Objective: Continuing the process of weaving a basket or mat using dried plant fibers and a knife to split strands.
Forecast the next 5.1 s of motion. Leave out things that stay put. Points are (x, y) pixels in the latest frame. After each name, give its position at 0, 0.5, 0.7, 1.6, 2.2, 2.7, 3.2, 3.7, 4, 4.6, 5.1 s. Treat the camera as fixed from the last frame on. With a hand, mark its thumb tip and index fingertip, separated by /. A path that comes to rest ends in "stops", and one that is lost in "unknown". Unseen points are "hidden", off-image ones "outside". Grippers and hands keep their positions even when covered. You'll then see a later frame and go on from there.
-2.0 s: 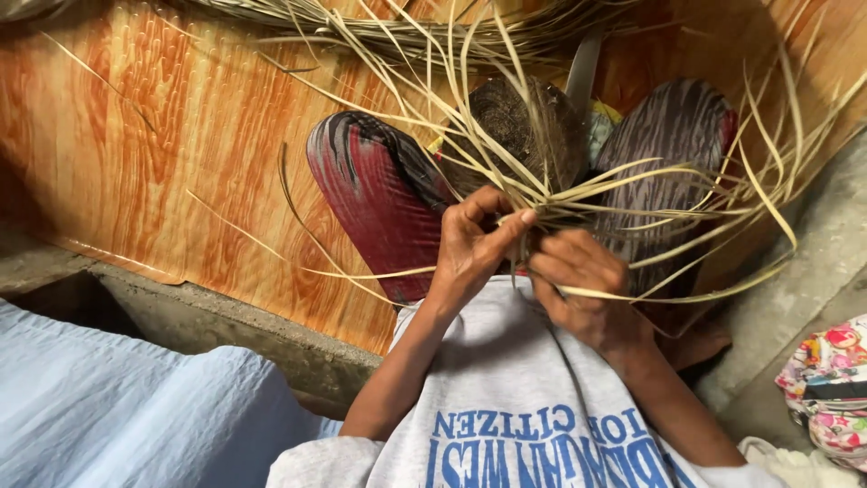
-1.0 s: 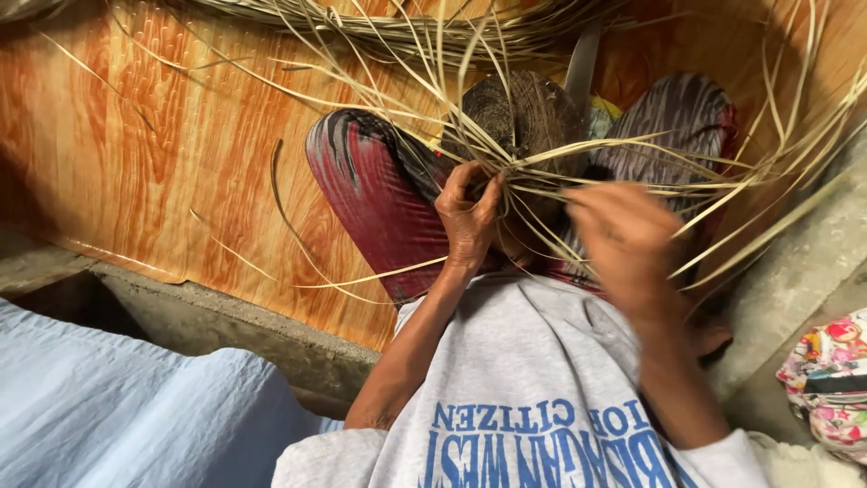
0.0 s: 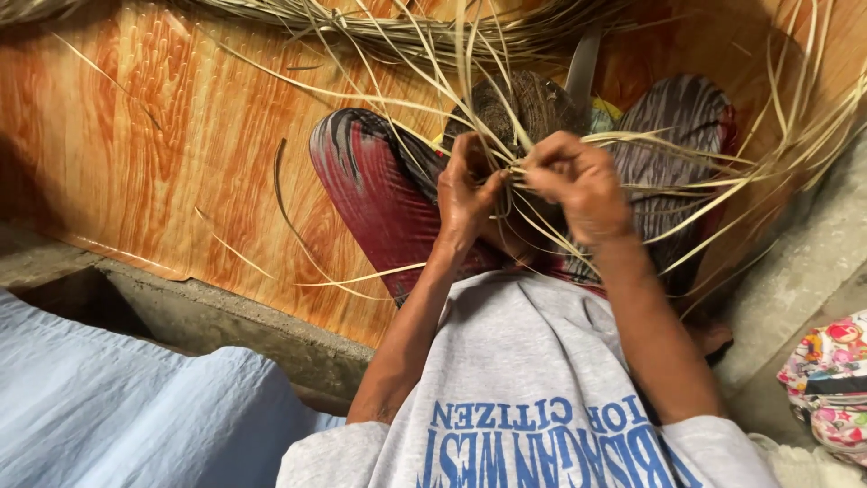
knife with yellow-green handle: (578, 84) (578, 84) (578, 84) (579, 86) (612, 59) (758, 137) (575, 191) (595, 173) (559, 185) (555, 192) (612, 199)
left hand: (507, 171)/(487, 135) (508, 174)/(467, 130) (499, 182)/(455, 153) (502, 165)/(498, 166) (499, 164)/(492, 146) (513, 172)/(510, 145) (540, 186)/(539, 180) (530, 174)/(531, 167) stops
right hand: (525, 173)/(530, 163) (866, 171)/outside (791, 123)/(758, 114) (582, 95)/(612, 84) (613, 66)/(636, 47) (761, 93)/(727, 130) (541, 179)/(552, 177) (576, 141)/(582, 158) (523, 174)/(544, 170) (530, 165)/(543, 183) (591, 159)/(600, 174)

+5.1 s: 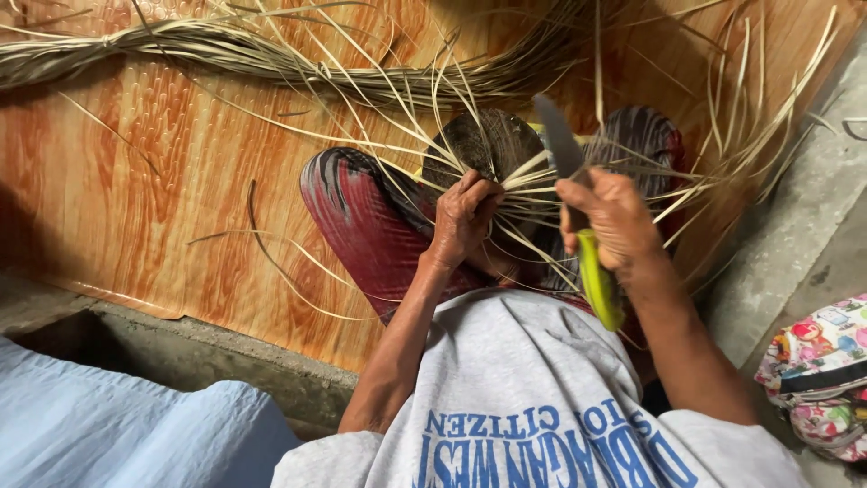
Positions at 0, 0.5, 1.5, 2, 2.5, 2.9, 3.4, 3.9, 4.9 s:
woven fiber piece with long radiating strands: (501, 190) (504, 192) (488, 197) (491, 197) (491, 197) (480, 203) (482, 197) stops
knife with yellow-green handle: (580, 214) (737, 226) (572, 235) (575, 219) (551, 221) (525, 240) (766, 199) (618, 92) (564, 98)
left hand: (504, 193)/(504, 193) (501, 202)/(502, 195) (488, 249)/(483, 247) (366, 212)/(358, 182) (304, 252)/(278, 233) (485, 236)/(481, 243) (168, 267)/(169, 251) (358, 211)/(360, 200) (471, 201)/(463, 204)
right hand: (557, 180)/(567, 193) (725, 212)/(717, 213) (552, 210)/(560, 221) (555, 191)/(562, 203) (532, 210)/(538, 216) (511, 223)/(507, 220) (813, 128)/(789, 136) (587, 96)/(571, 62) (599, 113)/(600, 125)

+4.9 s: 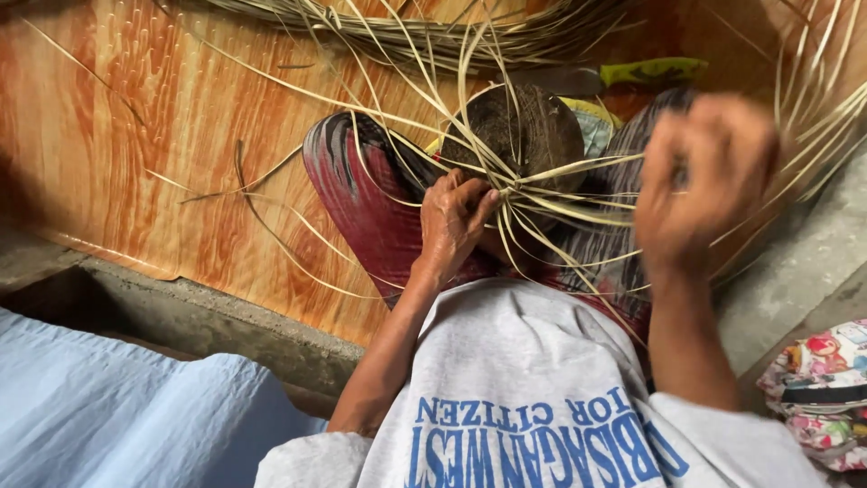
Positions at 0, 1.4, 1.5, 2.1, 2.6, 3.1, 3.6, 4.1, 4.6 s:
woven fiber piece with long radiating strands: (508, 188) (510, 185) (510, 182) (510, 182) (507, 183) (506, 175) (508, 177) (517, 213) (513, 213)
left hand: (497, 194)/(488, 195) (493, 194)/(487, 198) (494, 194)/(488, 198) (495, 190)/(490, 196) (494, 188)/(489, 194) (492, 188)/(487, 193) (494, 183)/(492, 187) (506, 217)/(509, 213) (506, 218)/(506, 216)
right hand: (670, 114)/(669, 130) (510, 233)/(508, 193) (512, 231)/(513, 190) (512, 226)/(501, 193) (530, 222)/(524, 198) (511, 213)/(504, 183) (546, 203)/(542, 187) (527, 218)/(536, 215) (518, 214)/(525, 196)

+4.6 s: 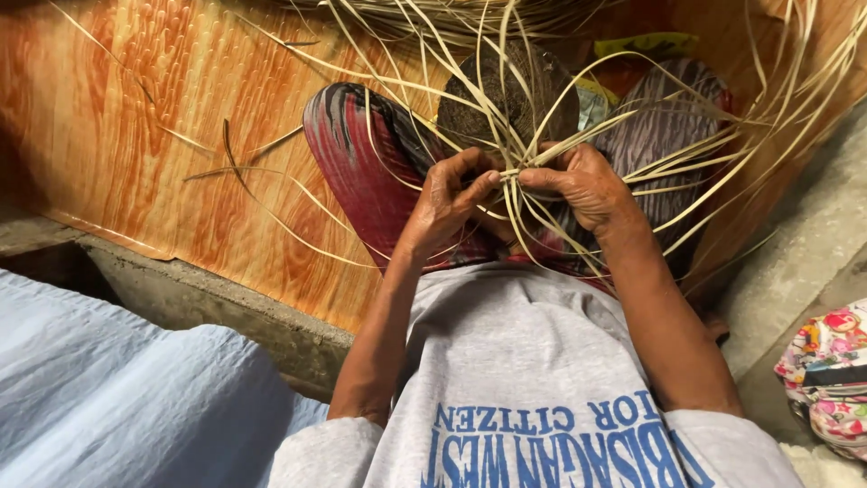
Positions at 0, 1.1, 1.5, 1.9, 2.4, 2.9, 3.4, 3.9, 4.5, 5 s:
woven fiber piece with long radiating strands: (512, 175) (520, 174) (520, 174) (521, 173) (522, 173) (522, 162) (516, 147) (514, 151) (513, 144) (519, 147)
left hand: (505, 178)/(505, 177) (512, 188)/(507, 186) (511, 190)/(510, 192) (514, 181)/(509, 183) (514, 185)/(514, 185) (513, 176)/(518, 176) (504, 160)/(505, 165) (509, 166)/(508, 168) stops
right hand: (517, 179)/(525, 162) (524, 180)/(523, 163) (519, 185)/(522, 167) (516, 184)/(520, 163) (522, 186)/(527, 164) (532, 171)/(537, 151) (546, 147)/(536, 129) (521, 159)/(517, 160) (496, 150)/(497, 143) (510, 169)/(518, 164)

